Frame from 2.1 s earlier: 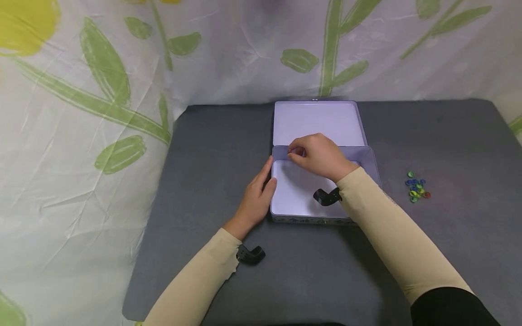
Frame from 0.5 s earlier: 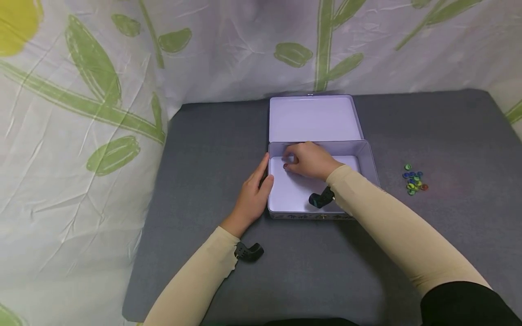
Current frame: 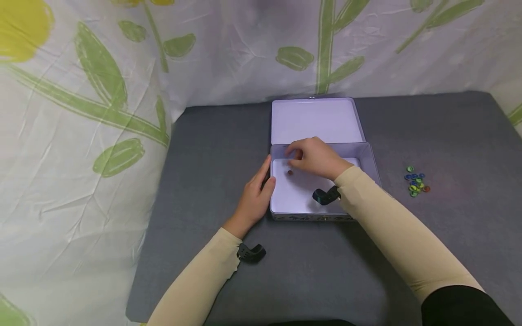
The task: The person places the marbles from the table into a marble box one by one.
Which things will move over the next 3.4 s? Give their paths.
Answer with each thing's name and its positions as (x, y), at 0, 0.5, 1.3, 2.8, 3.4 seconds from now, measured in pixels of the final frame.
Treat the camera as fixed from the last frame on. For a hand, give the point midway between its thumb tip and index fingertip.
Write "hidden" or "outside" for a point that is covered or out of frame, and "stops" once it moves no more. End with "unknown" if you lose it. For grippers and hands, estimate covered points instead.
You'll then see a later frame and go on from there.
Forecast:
right hand: (283, 160) (299, 150) (347, 149) (406, 170) (422, 183)

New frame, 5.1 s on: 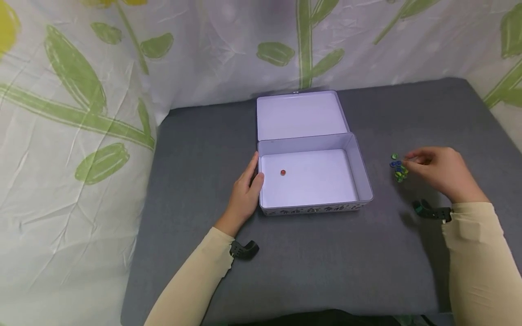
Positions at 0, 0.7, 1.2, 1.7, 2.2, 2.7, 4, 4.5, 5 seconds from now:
reddish-brown marble: (406, 160) (372, 140) (351, 136) (325, 137) (304, 141) (288, 152) (287, 171) stops
right hand: (397, 161) (364, 144) (344, 139) (319, 140) (298, 145) (283, 156) (286, 174) (289, 175) (290, 175)

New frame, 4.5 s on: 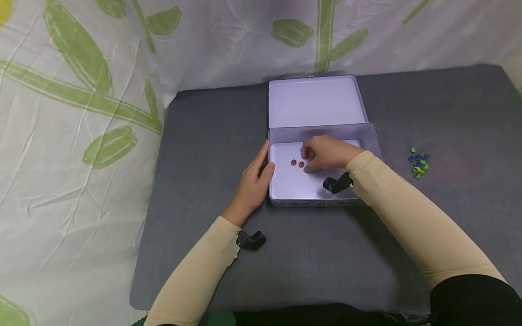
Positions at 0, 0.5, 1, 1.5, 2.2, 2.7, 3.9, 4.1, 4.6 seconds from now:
reddish-brown marble: (301, 164) (302, 164) (315, 166) stops
right hand: (301, 166) (302, 167) (301, 164) (297, 153) (317, 136) (344, 135) (394, 146) (402, 148) (421, 158)

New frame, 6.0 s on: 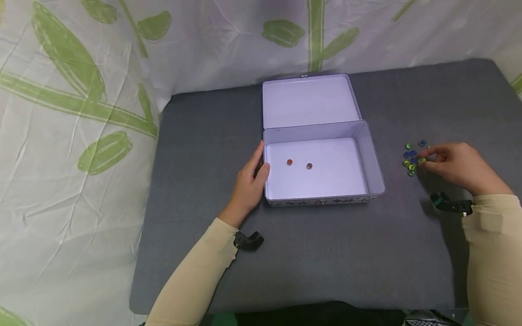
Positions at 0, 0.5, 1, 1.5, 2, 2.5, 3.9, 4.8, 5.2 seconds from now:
green marble: (422, 160) (415, 152) (395, 139) (378, 128) (343, 129) (318, 131) (297, 157) stops
right hand: (415, 160) (407, 152) (387, 141) (371, 131) (337, 131) (312, 134) (293, 158) stops

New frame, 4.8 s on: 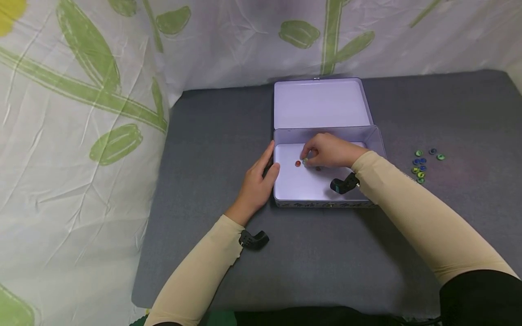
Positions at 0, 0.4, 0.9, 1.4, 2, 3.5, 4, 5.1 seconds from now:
yellow-green marble: (415, 169) (415, 169) (415, 169) (415, 169) (415, 169) (415, 169) (418, 171) (407, 154)
right hand: (300, 163) (300, 161) (301, 157) (308, 147) (335, 140) (411, 168) (410, 171) (397, 154)

